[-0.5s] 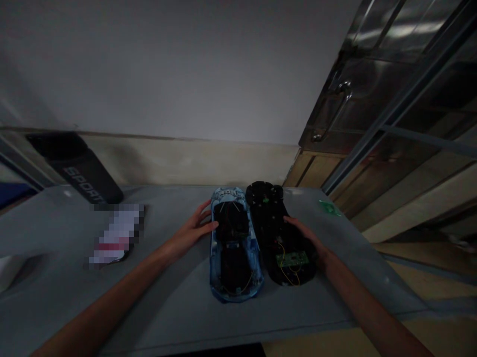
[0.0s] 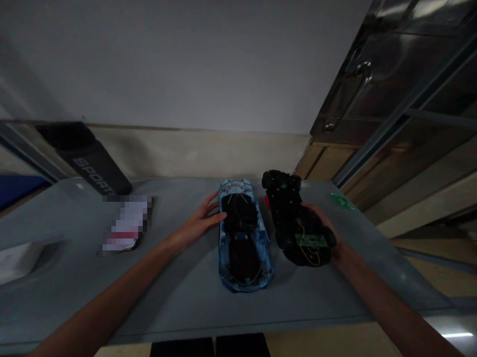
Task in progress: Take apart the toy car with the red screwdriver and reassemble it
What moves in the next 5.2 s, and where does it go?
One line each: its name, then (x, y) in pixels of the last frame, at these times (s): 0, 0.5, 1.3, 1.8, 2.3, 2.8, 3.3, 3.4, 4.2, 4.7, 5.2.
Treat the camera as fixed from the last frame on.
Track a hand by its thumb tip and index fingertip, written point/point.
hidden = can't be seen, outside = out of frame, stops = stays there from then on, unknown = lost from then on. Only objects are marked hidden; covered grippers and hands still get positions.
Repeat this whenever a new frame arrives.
black toy car chassis: (297, 219) (304, 215) (301, 217) (299, 219) (297, 221) (296, 222) (296, 220) (297, 219) (307, 222) (254, 230) (247, 234)

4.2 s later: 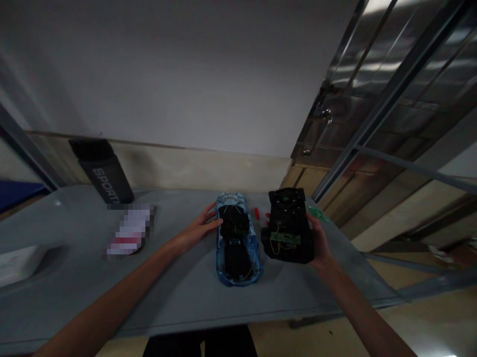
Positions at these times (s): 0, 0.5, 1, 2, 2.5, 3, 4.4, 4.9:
black toy car chassis: (288, 227) (247, 236) (240, 240) (239, 239) stops
right hand: (304, 209)/(279, 212) (240, 202)/(245, 193) (219, 220)/(234, 210) (247, 216)/(242, 197) (251, 215)/(249, 206) (277, 233)/(276, 234) (252, 223)/(251, 225) (248, 223)/(253, 226)

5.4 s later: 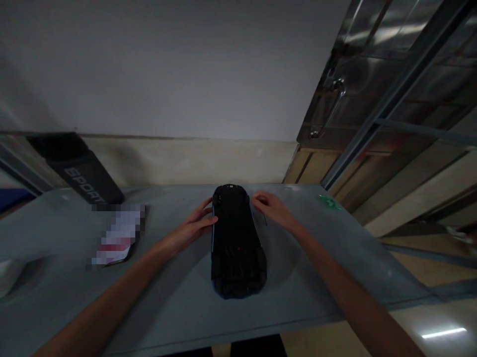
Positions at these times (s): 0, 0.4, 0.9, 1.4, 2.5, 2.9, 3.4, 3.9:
small red screwdriver: (263, 214) (263, 214) (263, 214) (263, 214) (261, 209) (261, 208) (262, 202) (259, 198)
right hand: (250, 200)/(255, 206) (254, 231)/(254, 233) (253, 236)/(253, 237) (253, 214)/(255, 220) (231, 202)/(233, 205) (259, 204)/(258, 202) (259, 200)/(255, 195) (259, 196)/(258, 187)

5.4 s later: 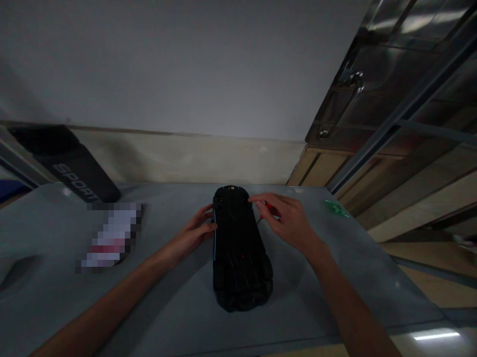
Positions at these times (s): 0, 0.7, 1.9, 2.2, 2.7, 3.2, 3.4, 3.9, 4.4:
small red screwdriver: (267, 211) (268, 213) (266, 214) (262, 209) (267, 210) (265, 212) (265, 211) (266, 210) (230, 217)
right hand: (260, 204)/(248, 205) (259, 204)/(244, 201) (256, 205)/(245, 198) (258, 207)/(245, 199) (260, 204)/(249, 203) (256, 207)/(247, 205) (259, 207)/(248, 204) (262, 207)/(252, 204) (227, 212)/(228, 218)

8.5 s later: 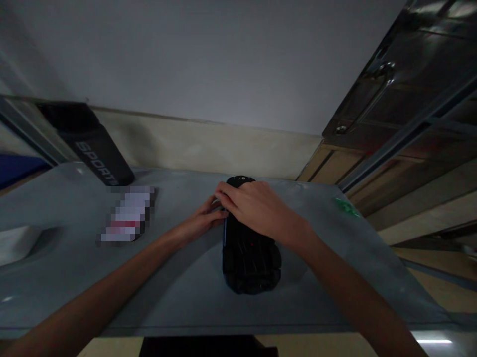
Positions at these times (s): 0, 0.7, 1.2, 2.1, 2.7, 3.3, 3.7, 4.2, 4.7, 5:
small red screwdriver: hidden hidden (228, 202) (229, 208) hidden hidden (226, 201) (227, 200) (228, 199) (275, 197)
right hand: (222, 195)/(222, 197) (225, 195)/(223, 195) (225, 200)/(227, 202) (229, 206)/(224, 202) (225, 203)/(222, 203) (225, 200)/(226, 201) (229, 201)/(227, 200) (223, 198)/(226, 199) (223, 191)/(227, 192) (272, 171)/(267, 189)

